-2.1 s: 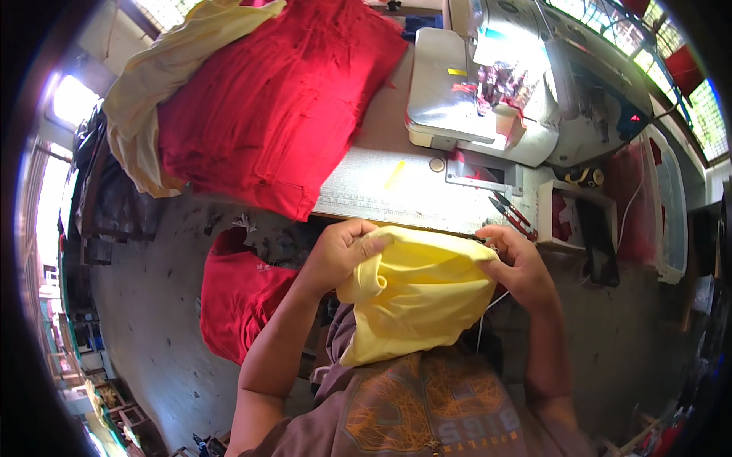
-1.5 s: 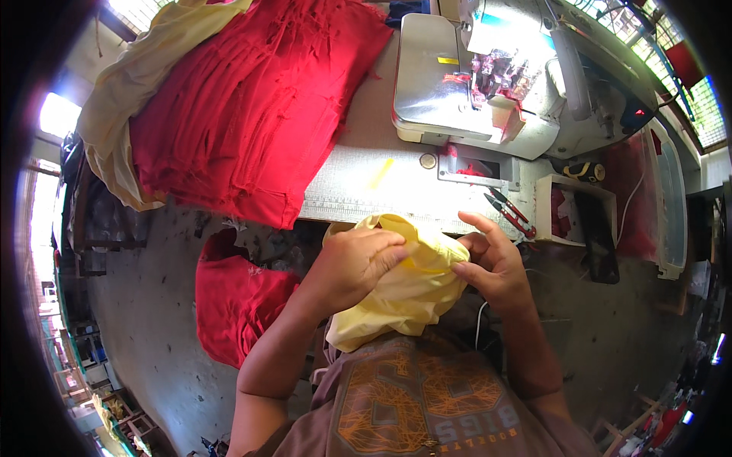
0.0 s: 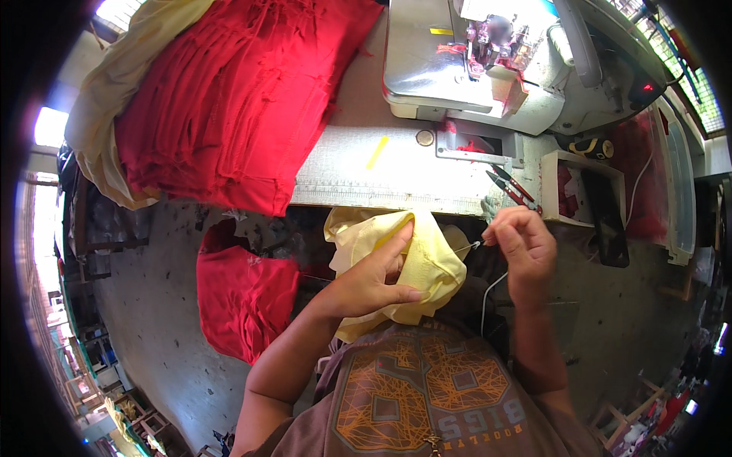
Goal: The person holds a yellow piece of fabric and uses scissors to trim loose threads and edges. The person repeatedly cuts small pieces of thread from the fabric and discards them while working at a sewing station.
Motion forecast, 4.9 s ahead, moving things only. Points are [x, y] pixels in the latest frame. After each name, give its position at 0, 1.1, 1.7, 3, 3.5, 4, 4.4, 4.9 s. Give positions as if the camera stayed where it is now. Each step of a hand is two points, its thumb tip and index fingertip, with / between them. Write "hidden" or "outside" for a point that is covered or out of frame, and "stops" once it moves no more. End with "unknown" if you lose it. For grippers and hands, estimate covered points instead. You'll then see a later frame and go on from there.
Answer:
yellow garment with red label: [409, 263] [400, 268] [384, 296] [467, 409] [437, 280] [502, 334] [440, 270] [411, 258]
left hand: [426, 297]/[415, 220] [351, 240]/[365, 229] [381, 270]/[385, 252] [325, 400]/[358, 321] [418, 225]/[411, 228] [394, 265]/[377, 261] [369, 197]/[369, 211] [347, 182]/[342, 175]
right hand: [499, 230]/[499, 230] [477, 223]/[476, 230] [416, 306]/[433, 279] [597, 359]/[587, 344] [524, 264]/[516, 259] [630, 354]/[613, 344] [545, 252]/[536, 252] [456, 337]/[440, 323]

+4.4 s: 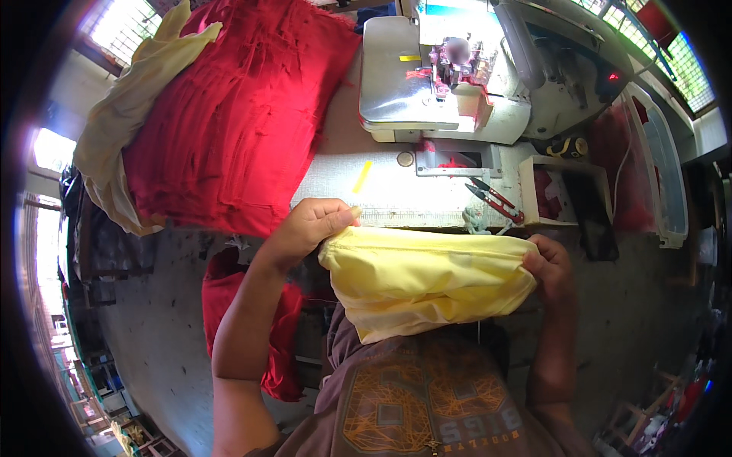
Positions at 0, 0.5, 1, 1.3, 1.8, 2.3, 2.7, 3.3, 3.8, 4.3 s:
yellow garment with red label: [426, 280] [398, 270] [395, 267] [403, 274] [398, 288] [391, 281] [392, 277] [384, 285] [387, 281] [411, 276]
red and black thread snips: [495, 200] [495, 200] [495, 200] [495, 200] [495, 200] [495, 200] [495, 200] [485, 195] [578, 242] [691, 363]
pale blue fabric tether cord: [478, 223] [478, 223] [478, 223] [478, 223] [478, 223] [478, 223] [478, 223] [476, 223] [500, 248] [571, 286]
left hand: [355, 216]/[357, 230] [336, 205]/[332, 199] [343, 214]/[346, 195] [365, 231]/[372, 212] [380, 240]/[382, 242] [358, 238]/[362, 239] [314, 272]/[323, 256] [317, 301]/[319, 288] [324, 282]/[341, 272] [357, 261]/[379, 253]
right hand: [528, 254]/[520, 256] [446, 342]/[428, 329] [441, 327]/[440, 316] [430, 333]/[435, 327] [406, 269]/[412, 251] [413, 292]/[425, 281] [489, 256]/[498, 246] [474, 198]/[472, 186] [568, 241]/[568, 226] unknown

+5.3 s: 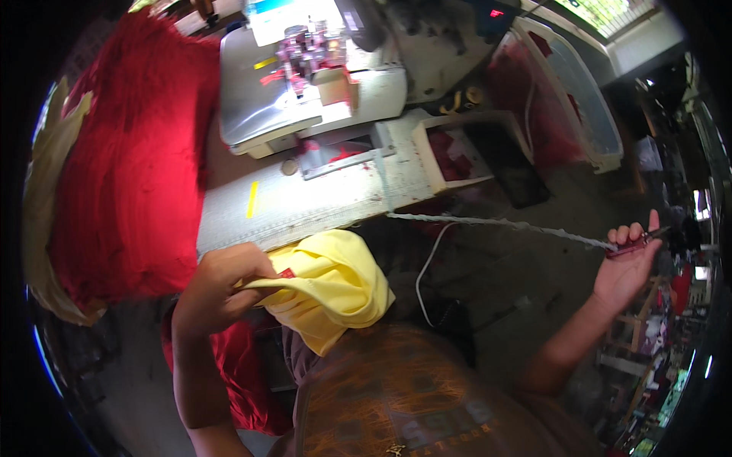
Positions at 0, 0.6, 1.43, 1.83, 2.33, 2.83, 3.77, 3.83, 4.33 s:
yellow garment with red label: [329, 288] [301, 297] [301, 285] [303, 285] [319, 290] [310, 290] [312, 294] stops
red and black thread snips: [638, 241] [375, 301] [421, 189] [396, 198] [376, 189] [354, 262] stops
pale blue fabric tether cord: [486, 222] [368, 216] [361, 195] [358, 186] [362, 200] [368, 217] [372, 212] [374, 216] [376, 219]
left hand: [272, 291]/[271, 279] [275, 249]/[274, 250] [194, 251]/[211, 246] [219, 241]/[224, 236] [330, 270]/[332, 266] [318, 227]/[329, 244] [325, 233]/[336, 251] [324, 236]/[335, 255] [325, 242]/[325, 261]
right hand: [660, 243]/[650, 211] [362, 300]/[366, 277] [405, 197]/[404, 200] [379, 208]/[380, 209] [370, 198]/[364, 184] [359, 274]/[351, 269] [357, 264]/[361, 261] [355, 266]/[364, 262] [358, 276]/[376, 268]

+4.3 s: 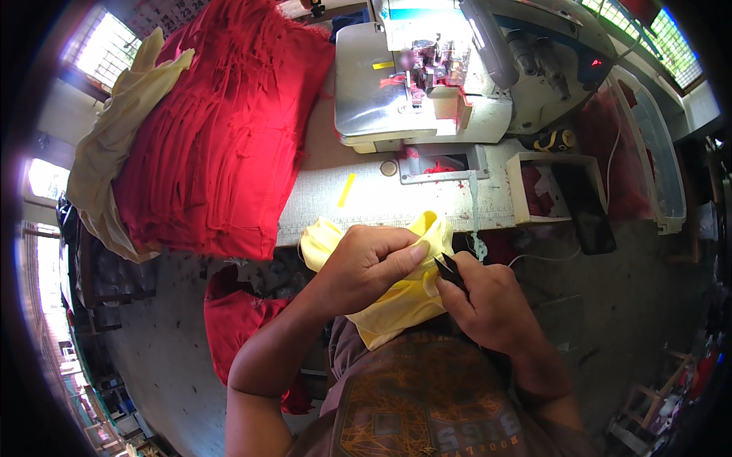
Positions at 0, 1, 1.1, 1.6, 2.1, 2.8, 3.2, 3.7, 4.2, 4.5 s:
red and black thread snips: [452, 272] [449, 273] [447, 273] [471, 260] [451, 273] [472, 263] [452, 276] [450, 272] [485, 259] [450, 278]
left hand: [422, 247]/[414, 264] [419, 247]/[410, 268] [420, 249]/[409, 268] [420, 245]/[410, 270] [412, 231]/[419, 253] [415, 234]/[415, 259] [420, 241]/[417, 263] [422, 247]/[409, 261] [417, 244]/[411, 267] [405, 231]/[423, 243]
right hand: [441, 285]/[458, 281] [437, 285]/[454, 281] [437, 286]/[454, 282] [447, 274]/[463, 273] [437, 286]/[456, 277] [447, 278]/[463, 273] [437, 287]/[456, 281] [436, 283]/[454, 277] [457, 280]/[466, 281] [435, 293]/[453, 288]

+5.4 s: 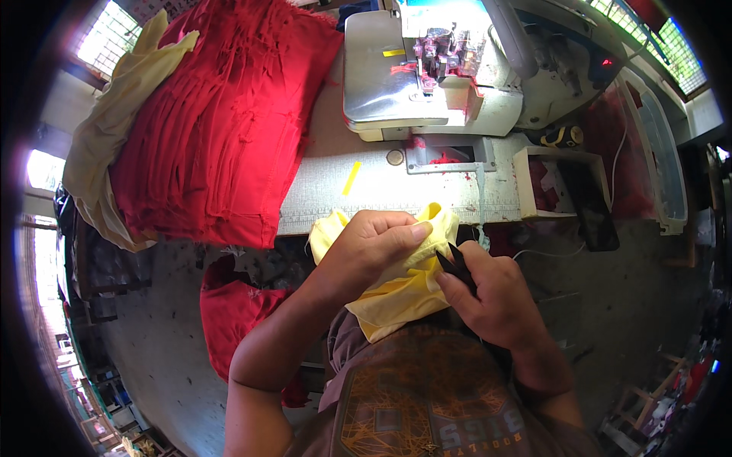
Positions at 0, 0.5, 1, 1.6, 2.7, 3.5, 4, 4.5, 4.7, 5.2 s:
yellow garment with red label: [400, 281] [401, 281] [402, 283] [408, 294] [407, 287] [405, 286] [404, 286] [396, 283] [405, 286] [415, 291]
red and black thread snips: [456, 267] [458, 268] [462, 272] [472, 235] [467, 233] [467, 234] [462, 241] [483, 244] [481, 244] [471, 230]
pale blue fabric tether cord: [482, 231] [482, 231] [483, 231] [484, 196] [482, 190] [483, 185] [479, 189] [480, 194] [481, 190] [479, 185]
left hand: [425, 224]/[428, 249] [425, 224]/[430, 248] [428, 229]/[428, 253] [407, 264]/[403, 254] [412, 241]/[411, 229] [408, 238]/[407, 233] [401, 242]/[402, 240] [364, 229]/[369, 231] [404, 245]/[402, 236] [414, 259]/[410, 240]
right hand: [441, 281]/[463, 274] [442, 282]/[464, 275] [445, 281]/[464, 275] [451, 258]/[445, 239] [438, 233]/[450, 223] [468, 246]/[461, 212] [449, 252]/[452, 230] [460, 248]/[465, 243] [456, 244]/[461, 239] [445, 234]/[454, 225]

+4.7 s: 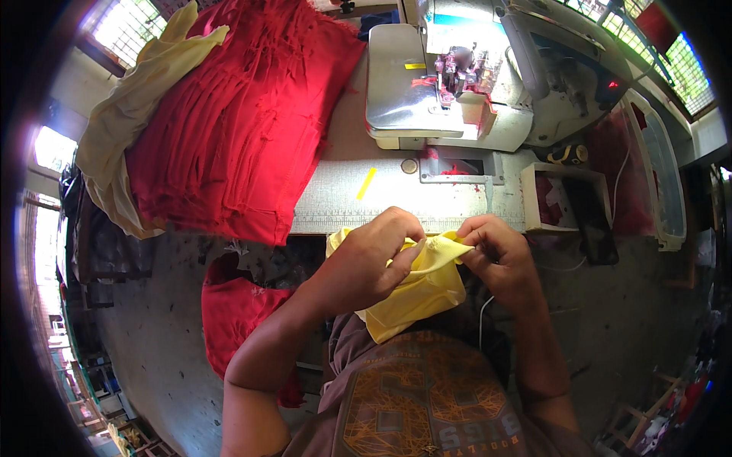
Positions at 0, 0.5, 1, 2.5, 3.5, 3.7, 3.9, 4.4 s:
yellow garment with red label: [414, 288] [423, 293] [405, 279] [404, 281] [407, 281] [402, 278] [401, 278] [405, 285]
red and black thread snips: [487, 251] [479, 237] [496, 240] [473, 266] [478, 259] [483, 282] [466, 312] [499, 289]
pale blue fabric tether cord: [489, 201] [488, 195] [486, 189] [487, 212] [486, 209] [483, 225] [482, 241] [481, 235]
left hand: [415, 248]/[413, 240] [424, 263]/[421, 245] [409, 238]/[417, 249] [421, 218]/[424, 240] [423, 217]/[439, 232] [423, 219]/[435, 231] [424, 216]/[433, 229] [436, 223]/[436, 237]
right hand: [464, 251]/[469, 246] [454, 240]/[462, 232] [462, 236]/[464, 225] [444, 263]/[452, 257] [443, 257]/[448, 257] [448, 288]/[451, 285] [440, 313]/[445, 308] [462, 305]/[473, 288]

